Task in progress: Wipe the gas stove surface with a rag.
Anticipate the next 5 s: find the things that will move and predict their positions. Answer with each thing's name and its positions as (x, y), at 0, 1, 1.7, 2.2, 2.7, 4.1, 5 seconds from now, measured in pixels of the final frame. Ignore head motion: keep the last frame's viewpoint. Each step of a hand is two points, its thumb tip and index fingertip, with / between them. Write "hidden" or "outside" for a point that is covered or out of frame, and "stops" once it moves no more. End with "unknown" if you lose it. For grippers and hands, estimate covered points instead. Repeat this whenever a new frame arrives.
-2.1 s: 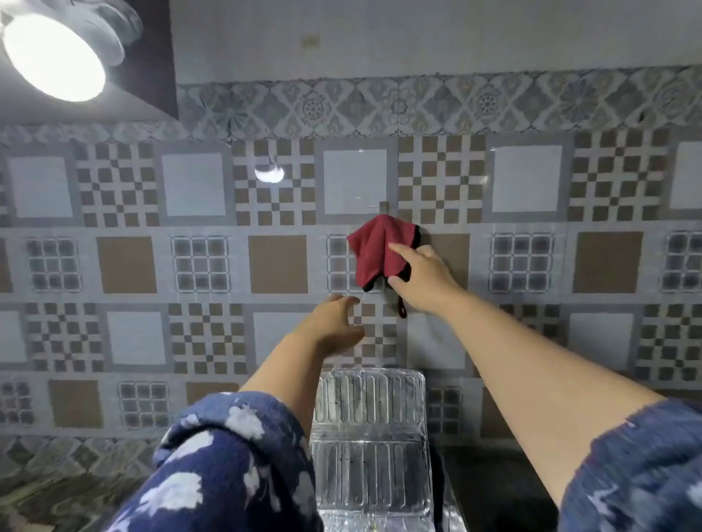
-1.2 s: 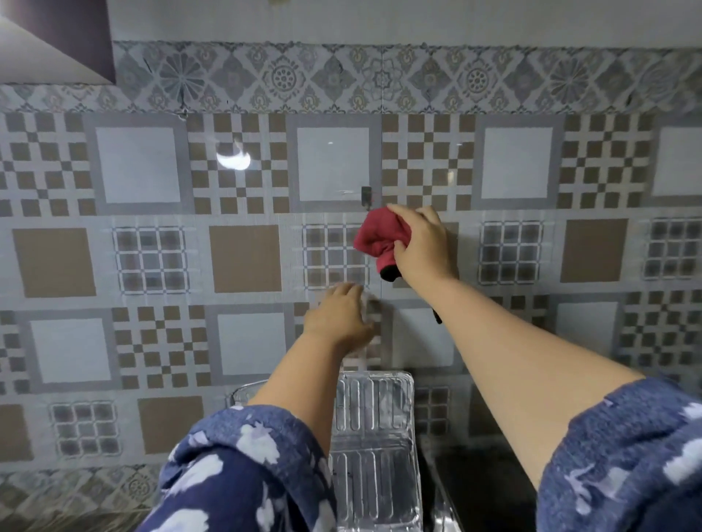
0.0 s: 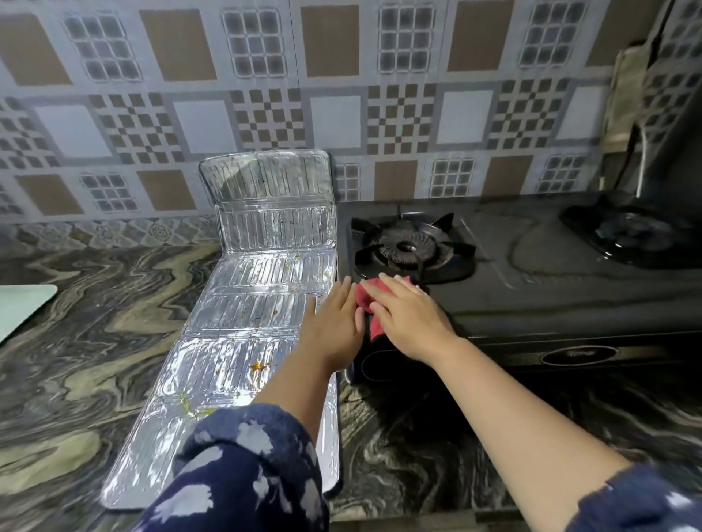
red rag with black trim: (383, 303) (465, 302) (486, 287) (620, 285) (699, 280) (517, 253) (503, 229)
left hand: (359, 305)/(356, 277) (411, 304)/(415, 288) (441, 303)/(431, 293) (570, 291)/(568, 271) (622, 300)/(610, 277) (493, 263)/(480, 249) (497, 251)/(472, 248)
right hand: (373, 300)/(364, 276) (461, 299)/(451, 281) (473, 285)/(466, 269) (612, 282)/(606, 268) (695, 275)/(696, 263) (508, 256)/(505, 240) (496, 227)/(491, 217)

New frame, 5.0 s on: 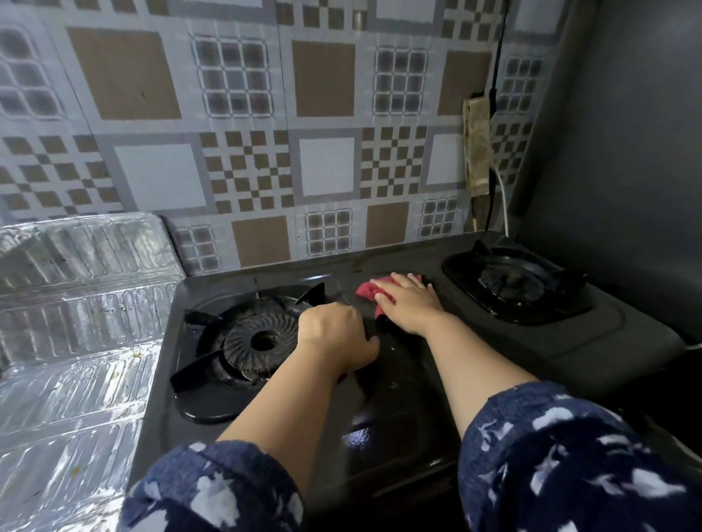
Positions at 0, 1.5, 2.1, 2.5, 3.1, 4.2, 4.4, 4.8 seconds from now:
red rag with black trim: (386, 293) (410, 250) (433, 245) (461, 236) (426, 247) (348, 268) (308, 273) (282, 277)
left hand: (377, 331)/(350, 328) (430, 296)/(384, 259) (429, 295)/(383, 261) (433, 293)/(386, 259) (430, 295)/(384, 260) (329, 295)/(279, 272) (327, 295)/(286, 287) (276, 285)/(229, 273)
right hand: (377, 292)/(372, 278) (407, 253)/(403, 237) (430, 249)/(419, 237) (459, 239)/(454, 233) (415, 239)/(411, 236) (341, 270)/(325, 264) (300, 278)/(285, 269) (273, 280)/(260, 271)

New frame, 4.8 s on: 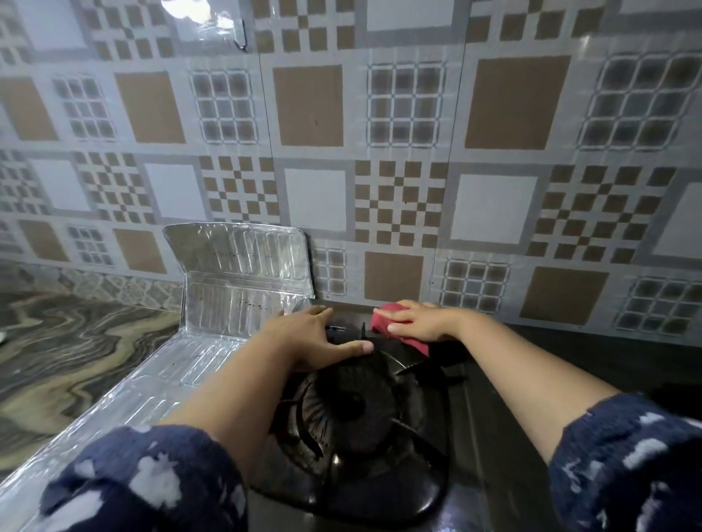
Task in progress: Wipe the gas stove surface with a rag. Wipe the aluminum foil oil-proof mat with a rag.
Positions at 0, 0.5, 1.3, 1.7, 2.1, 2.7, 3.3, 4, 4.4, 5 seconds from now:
red rag with black trim: (397, 326) (334, 317) (415, 319) (495, 389) (502, 489) outside outside outside outside outside
aluminum foil oil-proof mat: (192, 367) (192, 367) (192, 367) (192, 367) (192, 367) (192, 367) (192, 367) (192, 367) (207, 414) (215, 417)
left hand: (374, 346)/(340, 308) (332, 360)/(310, 323) (354, 346)/(323, 334) (432, 416)/(436, 384) (418, 468)/(427, 404) outside/(319, 490) outside/(168, 506) outside outside outside
right hand: (385, 327)/(376, 311) (314, 321)/(312, 294) (410, 316)/(396, 301) (473, 391)/(474, 362) (473, 502)/(483, 450) outside/(474, 486) outside/(222, 509) outside outside outside

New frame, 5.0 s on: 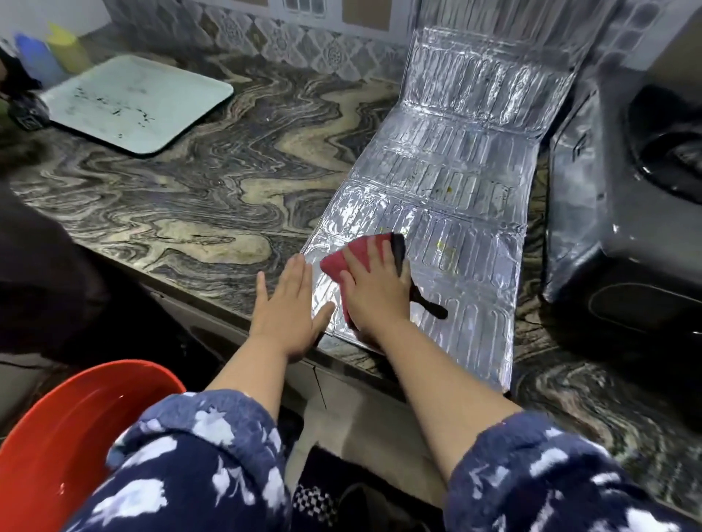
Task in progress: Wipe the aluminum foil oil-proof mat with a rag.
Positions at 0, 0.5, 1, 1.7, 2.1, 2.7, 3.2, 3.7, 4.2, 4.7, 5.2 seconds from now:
red rag with black trim: (364, 267) (442, 261) (353, 224) (404, 226) (346, 207) (432, 229) (480, 217) (385, 169) (427, 216) (436, 226) (495, 188)
aluminum foil oil-proof mat: (450, 186) (445, 187) (409, 193) (432, 201) (437, 199) (433, 207) (426, 213) (432, 211) (420, 226) (426, 231) (428, 221)
left hand: (330, 299)/(306, 258) (342, 291)/(315, 252) (344, 259)/(324, 222) (369, 274)/(321, 211) (366, 277)/(310, 215) (378, 281)/(321, 221) (397, 235)/(356, 191) (393, 230)/(354, 190) (396, 247)/(355, 202) (400, 219)/(377, 183) (406, 215)/(382, 180)
right hand: (344, 269)/(347, 245) (422, 258)/(430, 236) (338, 229)/(329, 212) (402, 228)/(394, 206) (337, 212)/(329, 194) (410, 234)/(425, 210) (459, 214)/(482, 198) (370, 169)/(372, 154) (415, 217)/(411, 201) (426, 225)/(425, 209) (486, 184)/(503, 176)

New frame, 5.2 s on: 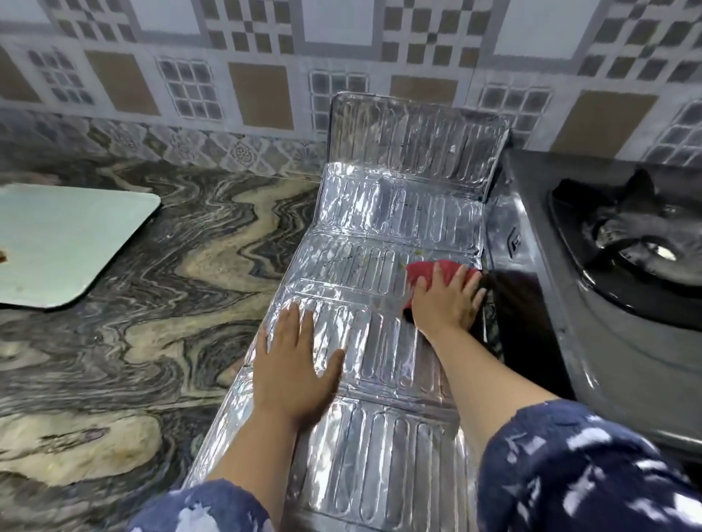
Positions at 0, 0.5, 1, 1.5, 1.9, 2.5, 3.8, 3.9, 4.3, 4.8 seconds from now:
red rag with black trim: (435, 281) (315, 255) (401, 303) (398, 309) (429, 258) (347, 221) (413, 253) (417, 242) (406, 208) (370, 213)
aluminum foil oil-proof mat: (373, 318) (363, 312) (356, 346) (366, 343) (370, 312) (337, 287) (364, 319) (363, 312) (348, 288) (353, 287)
left hand: (338, 346)/(305, 302) (339, 346)/(306, 300) (333, 352)/(299, 308) (349, 328)/(321, 284) (362, 307)/(337, 264) (361, 308)/(333, 261) (368, 304)/(341, 261) stops
right hand: (424, 280)/(441, 265) (303, 257)/(301, 240) (389, 305)/(390, 282) (405, 306)/(392, 288) (409, 260)/(425, 241) (333, 223)/(335, 207) (398, 252)/(403, 237) (403, 243)/(412, 227) (387, 211)/(405, 196) (363, 219)/(360, 204)

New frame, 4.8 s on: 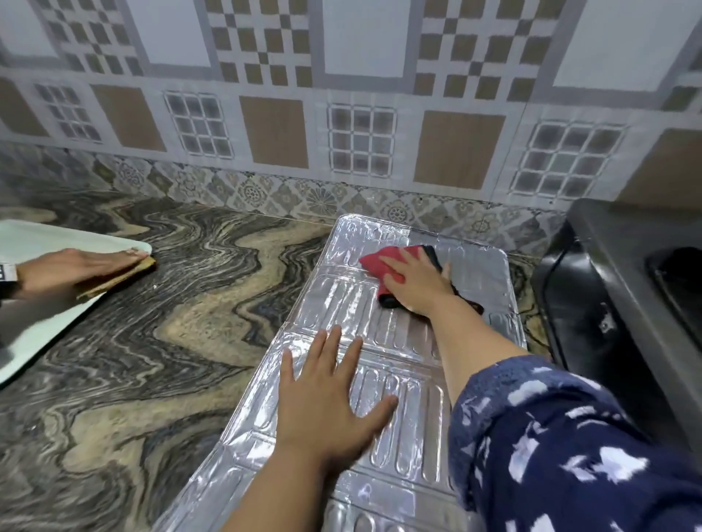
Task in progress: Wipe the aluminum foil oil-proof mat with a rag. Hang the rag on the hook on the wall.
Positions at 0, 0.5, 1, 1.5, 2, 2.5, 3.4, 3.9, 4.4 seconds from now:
red rag with black trim: (395, 268) (433, 344) (431, 427) (439, 442) (506, 241) outside outside outside outside
aluminum foil oil-proof mat: (378, 400) (394, 482) outside stops
left hand: (393, 393)/(358, 327) (394, 393)/(359, 329) (408, 396)/(394, 368) (402, 420)/(432, 418) (478, 247)/(498, 174) outside outside outside (211, 410)/(235, 369)
right hand: (385, 273)/(383, 254) (431, 362)/(420, 329) (468, 423)/(459, 379) (470, 432)/(431, 392) (554, 216)/(538, 172) outside outside outside (279, 357)/(262, 349)

